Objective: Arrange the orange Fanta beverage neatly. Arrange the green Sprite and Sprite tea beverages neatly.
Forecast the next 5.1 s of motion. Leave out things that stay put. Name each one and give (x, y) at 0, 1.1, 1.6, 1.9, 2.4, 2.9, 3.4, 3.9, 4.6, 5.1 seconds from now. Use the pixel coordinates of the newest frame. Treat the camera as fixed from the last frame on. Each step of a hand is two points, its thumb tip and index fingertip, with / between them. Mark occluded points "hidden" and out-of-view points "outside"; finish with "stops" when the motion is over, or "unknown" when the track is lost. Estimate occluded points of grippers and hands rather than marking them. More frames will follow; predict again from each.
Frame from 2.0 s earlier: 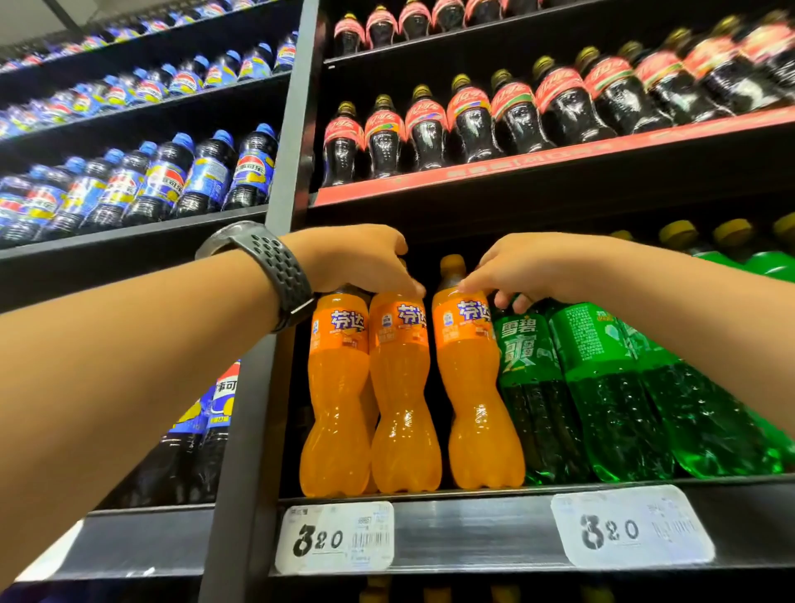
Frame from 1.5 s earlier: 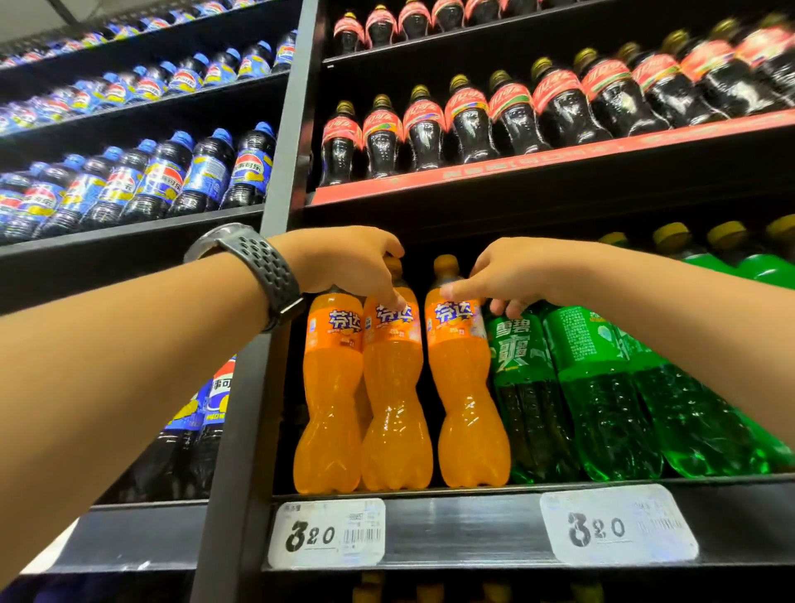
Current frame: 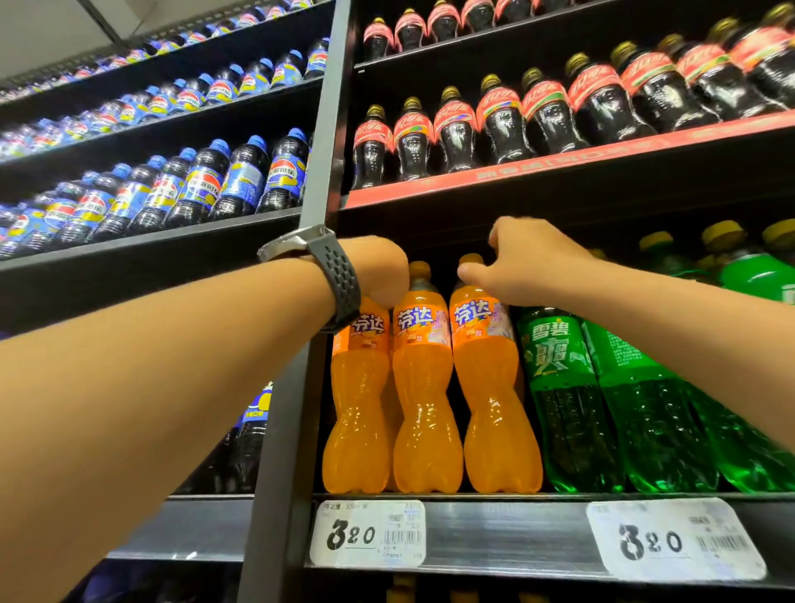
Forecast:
small green Sprite bottle: (727, 392) (727, 392) (727, 392) (727, 392) (727, 392) (727, 392) (727, 392) (727, 392) (727, 392) (715, 367)
left hand: (388, 294)/(382, 288) (289, 281)/(344, 330) (270, 247)/(325, 291) (401, 234)/(390, 209) (565, 258)/(544, 236) (548, 268)/(527, 265) (540, 256)/(533, 266) (543, 252)/(532, 257) (592, 230)/(580, 228) (684, 226)/(630, 233)
right hand: (459, 265)/(490, 251) (401, 282)/(375, 287) (438, 247)/(410, 246) (547, 234)/(528, 232) (639, 237)/(633, 228) (598, 257)/(595, 249) (575, 259)/(587, 257) (585, 248)/(591, 249) (628, 218)/(627, 220) (711, 230)/(705, 224)

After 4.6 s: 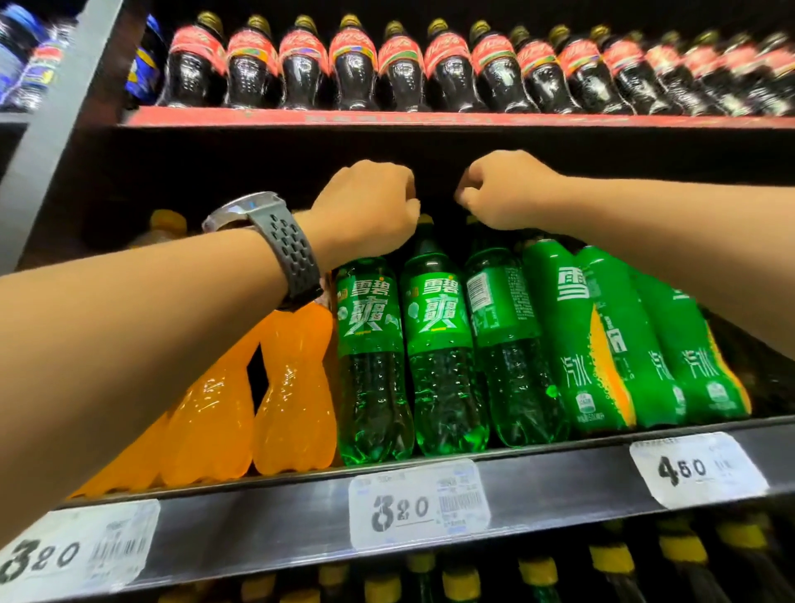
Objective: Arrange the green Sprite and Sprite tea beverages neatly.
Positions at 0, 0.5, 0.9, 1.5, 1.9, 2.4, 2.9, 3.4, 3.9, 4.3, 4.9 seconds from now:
small green Sprite bottle: (509, 336) (504, 337) (494, 339) (487, 339) (487, 340) (480, 340) (476, 343) hidden hidden hidden hidden
green and yellow Sprite tea bottle: (686, 333) (686, 333) (686, 333) (686, 333) (686, 333) (686, 333) (686, 333) (698, 323) (681, 328) (687, 329) (682, 324)
left hand: (420, 199)/(414, 196) (499, 206)/(460, 209) (509, 228)/(471, 223) (489, 222)/(483, 219) (499, 218)/(482, 221) (493, 226)/(481, 220) (513, 200)/(510, 194) (613, 216)/(573, 213) (598, 236)/(565, 227) (616, 225)/(571, 221) (601, 228)/(579, 217)
right hand: (456, 192)/(458, 196) (520, 214)/(520, 209) (521, 217)/(522, 213) (525, 213)/(520, 212) (517, 218)/(519, 215) (516, 212)/(521, 210) (557, 195)/(556, 197) (626, 220)/(630, 208) (608, 226)/(604, 211) (625, 228)/(612, 222) (608, 221)/(609, 213)

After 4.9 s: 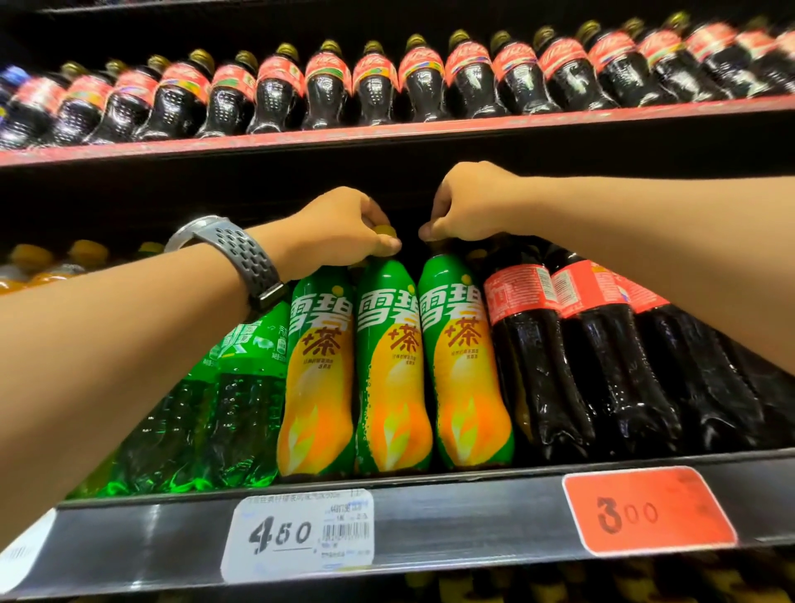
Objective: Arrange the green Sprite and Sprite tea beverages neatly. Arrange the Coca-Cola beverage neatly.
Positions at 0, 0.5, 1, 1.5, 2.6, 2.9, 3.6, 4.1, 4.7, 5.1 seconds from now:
small Coca-Cola bottle: (533, 346) (533, 346) (533, 346) (532, 342) (536, 344) (533, 343) (539, 344) (538, 346) (549, 346) (549, 346)
small Coca-Cola bottle: (609, 342) (609, 342) (609, 342) (601, 335) (587, 340) stops
left hand: (404, 245)/(393, 233) (401, 244)/(392, 228) (508, 200)/(482, 204) (543, 235)/(507, 215) (458, 244)/(443, 235) (447, 232)/(446, 230) (450, 230)/(447, 226) (446, 230)/(445, 226) (503, 199)/(493, 203) (596, 203)/(533, 223)
right hand: (415, 237)/(433, 227) (416, 233)/(441, 227) (550, 192)/(544, 193) (553, 218)/(547, 212) (485, 214)/(479, 211) (481, 223)/(482, 212) (479, 227)/(492, 219) (473, 229)/(483, 216) (523, 186)/(526, 195) (600, 214)/(598, 219)

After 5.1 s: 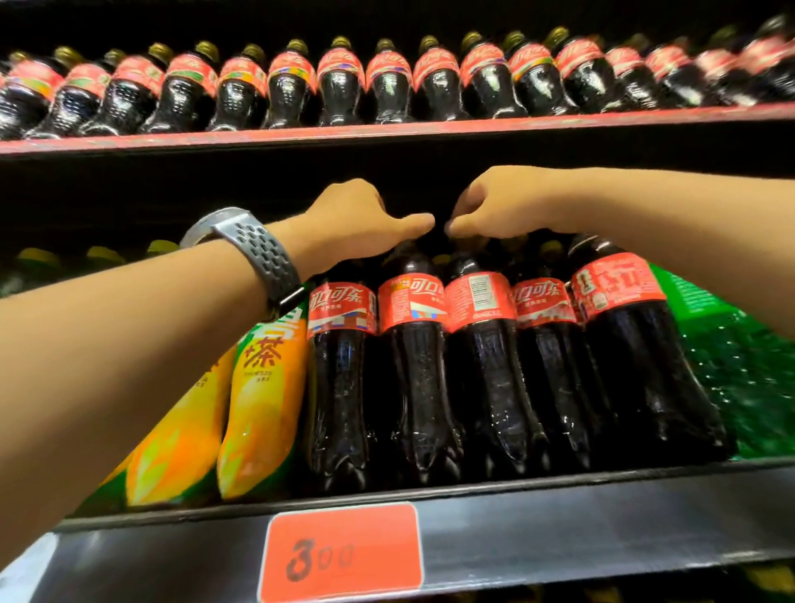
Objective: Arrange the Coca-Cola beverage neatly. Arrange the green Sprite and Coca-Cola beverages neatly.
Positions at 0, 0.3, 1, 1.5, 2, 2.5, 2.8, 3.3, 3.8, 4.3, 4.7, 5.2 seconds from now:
small Coca-Cola bottle: (416, 357) (415, 358) (411, 359) (416, 360) (433, 368) (433, 368) (433, 368) (433, 368) (433, 368) (433, 368) (433, 368) hidden
left hand: (433, 216)/(382, 235) (436, 229)/(387, 236) (424, 224)/(387, 235) (419, 225)/(398, 231) (442, 207)/(410, 219) (519, 219)/(489, 222) (532, 232)/(506, 237) (538, 222)/(504, 233) (542, 218)/(510, 230) (630, 216)/(579, 199) (620, 214)/(574, 209) (660, 191)/(608, 186)
right hand: (445, 227)/(452, 232) (442, 232)/(447, 231) (444, 228)/(458, 227) (442, 229)/(455, 223) (497, 194)/(492, 197) (552, 212)/(571, 216) (558, 214)/(578, 225) (560, 220)/(566, 216) (560, 224)/(560, 221) (647, 182)/(638, 186) (687, 188)/(695, 165) (674, 199)/(689, 202)

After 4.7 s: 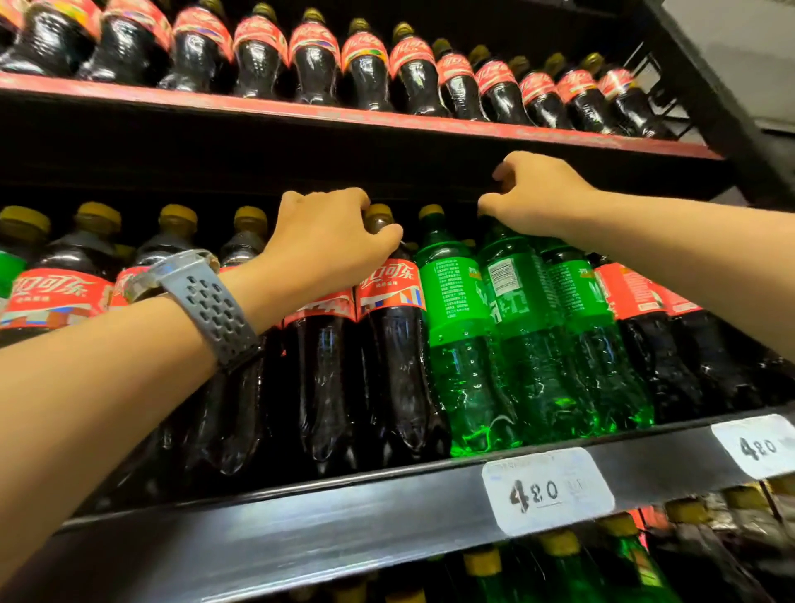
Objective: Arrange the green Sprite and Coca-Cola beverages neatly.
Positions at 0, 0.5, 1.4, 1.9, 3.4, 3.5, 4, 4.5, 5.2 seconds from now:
large green Sprite bottle: (460, 333) (460, 333) (469, 339) (466, 341) (474, 347) stops
large Coca-Cola bottle: (646, 327) (646, 327) (646, 327) (646, 327) (646, 327) (646, 327) (638, 328) (625, 329) (616, 327)
left hand: (401, 217)/(373, 208) (444, 198)/(409, 188) (466, 217)/(422, 218) (453, 217)/(424, 218) (498, 213)/(490, 212) (498, 214)/(488, 211) (560, 216)/(523, 218) (549, 222)/(522, 213) (564, 223)/(522, 219)
right hand: (479, 198)/(493, 177) (468, 207)/(492, 212) (469, 207)/(484, 208) (479, 208)/(480, 213) (570, 210)/(564, 207) (568, 209)/(559, 206) (578, 215)/(577, 211) (588, 222)/(573, 224) (575, 216)/(568, 217)

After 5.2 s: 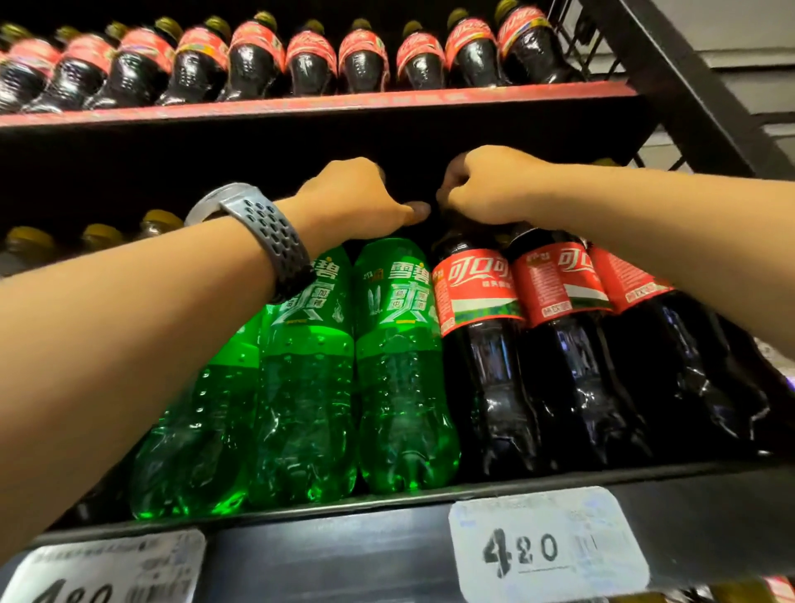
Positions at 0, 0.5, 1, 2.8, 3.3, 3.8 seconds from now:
large green Sprite bottle: (400, 351) (397, 353) (396, 352) hidden (397, 368) (397, 368)
large Coca-Cola bottle: (665, 323) (665, 323) (665, 323) hidden (640, 316) (628, 316)
left hand: (428, 208)/(378, 208) (397, 213)/(374, 208) (400, 213)/(377, 211) (582, 206)/(538, 213) (648, 160)/(595, 159) (676, 205)/(624, 195)

